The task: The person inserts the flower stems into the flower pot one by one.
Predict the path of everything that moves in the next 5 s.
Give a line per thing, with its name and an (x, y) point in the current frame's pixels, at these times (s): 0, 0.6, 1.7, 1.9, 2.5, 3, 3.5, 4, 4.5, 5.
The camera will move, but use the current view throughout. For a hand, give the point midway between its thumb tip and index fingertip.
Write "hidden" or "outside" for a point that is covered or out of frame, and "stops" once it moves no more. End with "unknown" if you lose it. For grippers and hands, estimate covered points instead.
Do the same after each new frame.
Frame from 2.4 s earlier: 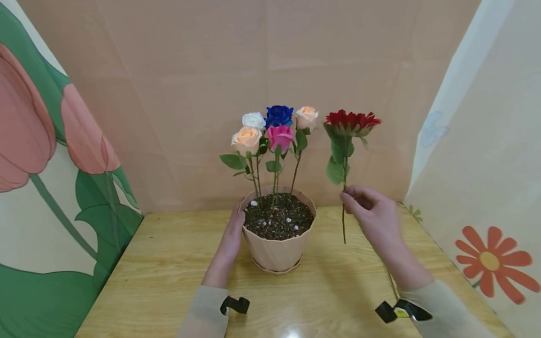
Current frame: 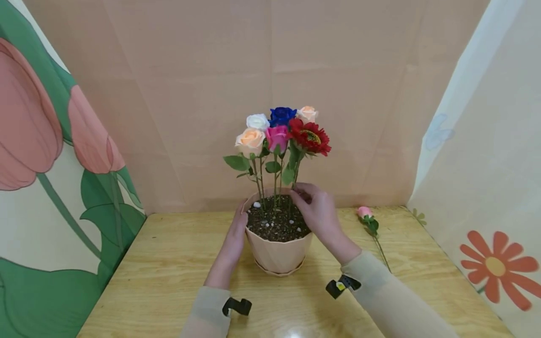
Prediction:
right hand: (300, 192) (298, 194) (304, 195) (306, 195) (328, 196) (357, 202) (377, 212) (390, 224) (395, 240) (397, 248)

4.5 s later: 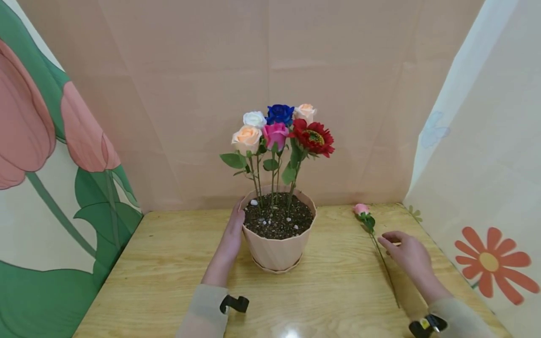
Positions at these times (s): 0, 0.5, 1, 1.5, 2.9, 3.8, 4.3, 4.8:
light pink rose stem: (363, 214) (363, 214) (363, 214) (364, 214) (364, 167) (379, 138) (369, 124) (327, 120)
right hand: (391, 237) (394, 245) (391, 248) (389, 251) (377, 224) (363, 209) (341, 199) (307, 192)

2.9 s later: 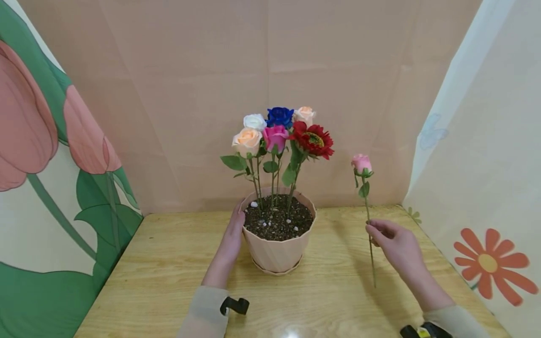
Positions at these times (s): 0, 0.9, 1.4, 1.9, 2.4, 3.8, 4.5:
light pink rose stem: (363, 169) (378, 140) (367, 126) (327, 122) (296, 141) (295, 149) (283, 149)
right hand: (377, 225) (363, 210) (340, 201) (307, 193) (293, 198) (292, 206) (286, 205)

